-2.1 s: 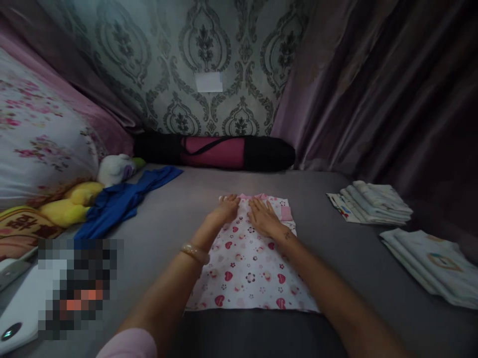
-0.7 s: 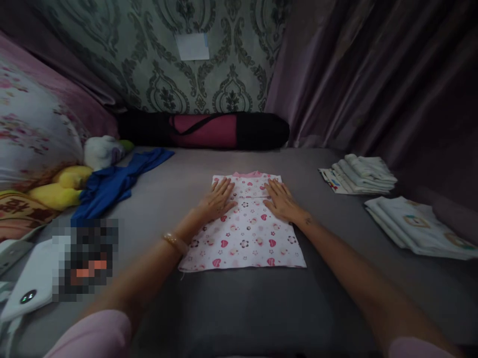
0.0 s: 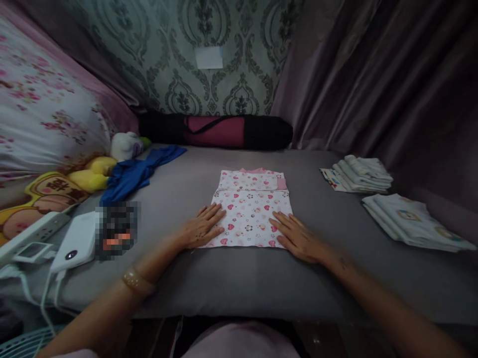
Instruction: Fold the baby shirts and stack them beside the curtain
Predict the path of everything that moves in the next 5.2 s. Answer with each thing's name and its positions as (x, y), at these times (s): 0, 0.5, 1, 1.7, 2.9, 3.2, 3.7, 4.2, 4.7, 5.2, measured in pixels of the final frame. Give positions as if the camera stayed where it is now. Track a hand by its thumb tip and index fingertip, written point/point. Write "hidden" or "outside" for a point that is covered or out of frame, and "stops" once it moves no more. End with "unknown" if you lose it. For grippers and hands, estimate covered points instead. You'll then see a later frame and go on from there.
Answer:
white baby shirt with pink print: (250, 209) (250, 209) (251, 209) (252, 200) (254, 184) stops
left hand: (222, 229)/(227, 212) (205, 252)/(215, 237) (198, 248)/(209, 246) (202, 217)/(209, 219) (221, 165)/(223, 163) (222, 164)/(224, 162) (224, 166)/(222, 170) (221, 164)/(220, 168) (222, 181)/(216, 186) (220, 190)/(214, 195)
right hand: (279, 239)/(269, 221) (294, 261)/(282, 241) (308, 255)/(290, 242) (304, 227)/(297, 225) (288, 170)/(288, 172) (287, 169)/(285, 172) (280, 172)/(281, 178) (283, 171)/(283, 177) (287, 186)/(290, 197) (286, 196)/(289, 202)

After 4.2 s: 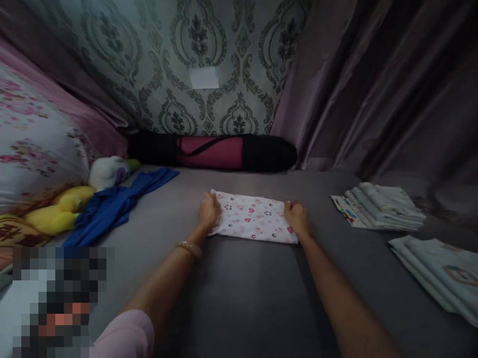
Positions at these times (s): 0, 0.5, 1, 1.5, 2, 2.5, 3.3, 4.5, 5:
left hand: (214, 194)/(213, 197) (213, 219)/(207, 223) (211, 231)/(204, 238) (231, 215)/(234, 203) (240, 213)/(235, 203) (235, 213)/(222, 201) (215, 218)/(211, 207) (210, 220)/(215, 212) (207, 220)/(215, 212)
right hand: (286, 201)/(287, 207) (294, 224)/(297, 236) (292, 236)/(297, 244) (259, 215)/(258, 203) (244, 219)/(244, 206) (263, 218)/(267, 206) (270, 213)/(273, 200) (246, 214)/(251, 203) (228, 211)/(234, 200)

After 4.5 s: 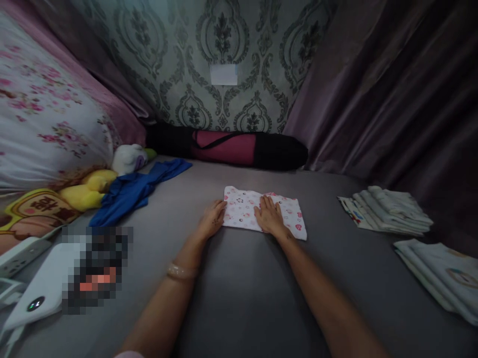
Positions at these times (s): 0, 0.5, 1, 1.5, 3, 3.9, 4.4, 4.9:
white baby shirt with pink print: (261, 213) (261, 213) (261, 213) (261, 213) (267, 213) (291, 229) (282, 227) (266, 227)
left hand: (223, 210)/(227, 203) (219, 209)/(227, 203) (215, 206)/(220, 198) (222, 204)/(220, 204) (262, 205)/(265, 203) (288, 221)/(285, 213) (285, 227)/(283, 212) (256, 216)/(258, 210)
right hand: (257, 207)/(261, 197) (240, 203)/(246, 194) (222, 201)/(227, 191) (229, 203)/(230, 194) (296, 210)/(298, 216) (332, 223)/(332, 221) (307, 211)/(308, 210) (270, 205)/(270, 206)

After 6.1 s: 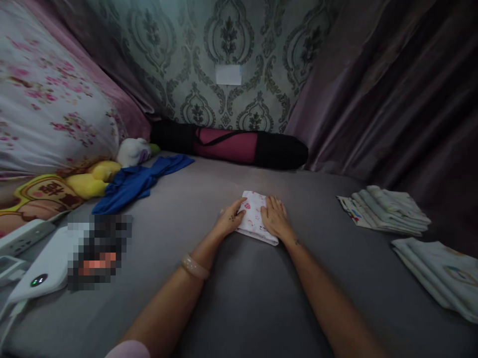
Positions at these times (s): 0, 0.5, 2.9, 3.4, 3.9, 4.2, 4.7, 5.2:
white baby shirt with pink print: (258, 217) (258, 217) (260, 218) (260, 216) (238, 201) (240, 207) (256, 213) (252, 212)
right hand: (263, 208)/(267, 198) (257, 201)/(261, 194) (286, 202)/(275, 202) (302, 203)/(287, 202) stops

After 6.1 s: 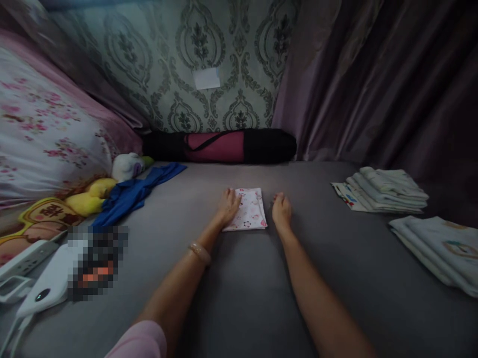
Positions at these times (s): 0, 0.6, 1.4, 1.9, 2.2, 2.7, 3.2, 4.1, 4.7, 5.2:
white baby shirt with pink print: (246, 209) (246, 209) (246, 209) (241, 209) (241, 209) (244, 214) (275, 231) outside outside outside
left hand: (239, 195)/(234, 190) (214, 197)/(216, 193) (219, 199)/(218, 196) (226, 198)/(222, 198) (235, 196)/(235, 198) (239, 201)/(244, 195) (260, 218)/(264, 209) (256, 221)/(259, 213) (259, 223)/(260, 217) (259, 223)/(261, 217)
right hand: (280, 193)/(272, 194) (219, 207)/(221, 195) (238, 201)/(244, 190) (251, 200)/(257, 194) (254, 203)/(257, 196) (258, 202)/(258, 202) (288, 221)/(288, 220) outside outside outside

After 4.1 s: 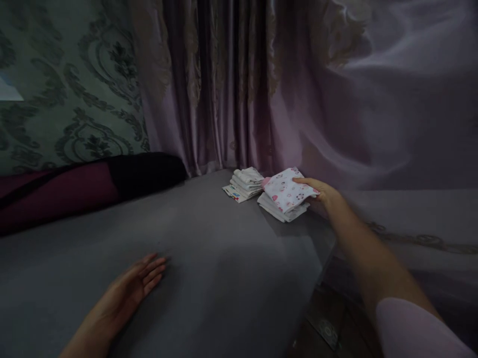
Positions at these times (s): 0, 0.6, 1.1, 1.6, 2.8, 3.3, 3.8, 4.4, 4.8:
left hand: (151, 266)/(157, 252) (156, 266)/(158, 257) (156, 267)/(158, 257) (155, 269)/(157, 260) (154, 269)/(154, 266) (115, 262)/(115, 264) (76, 267)/(78, 269) unknown
right hand: (292, 182)/(289, 186) (291, 185)/(288, 182) (284, 186)/(283, 183) (271, 188)/(271, 186) (232, 205)/(228, 203) (144, 258)/(137, 249) (136, 260)/(134, 253) stops

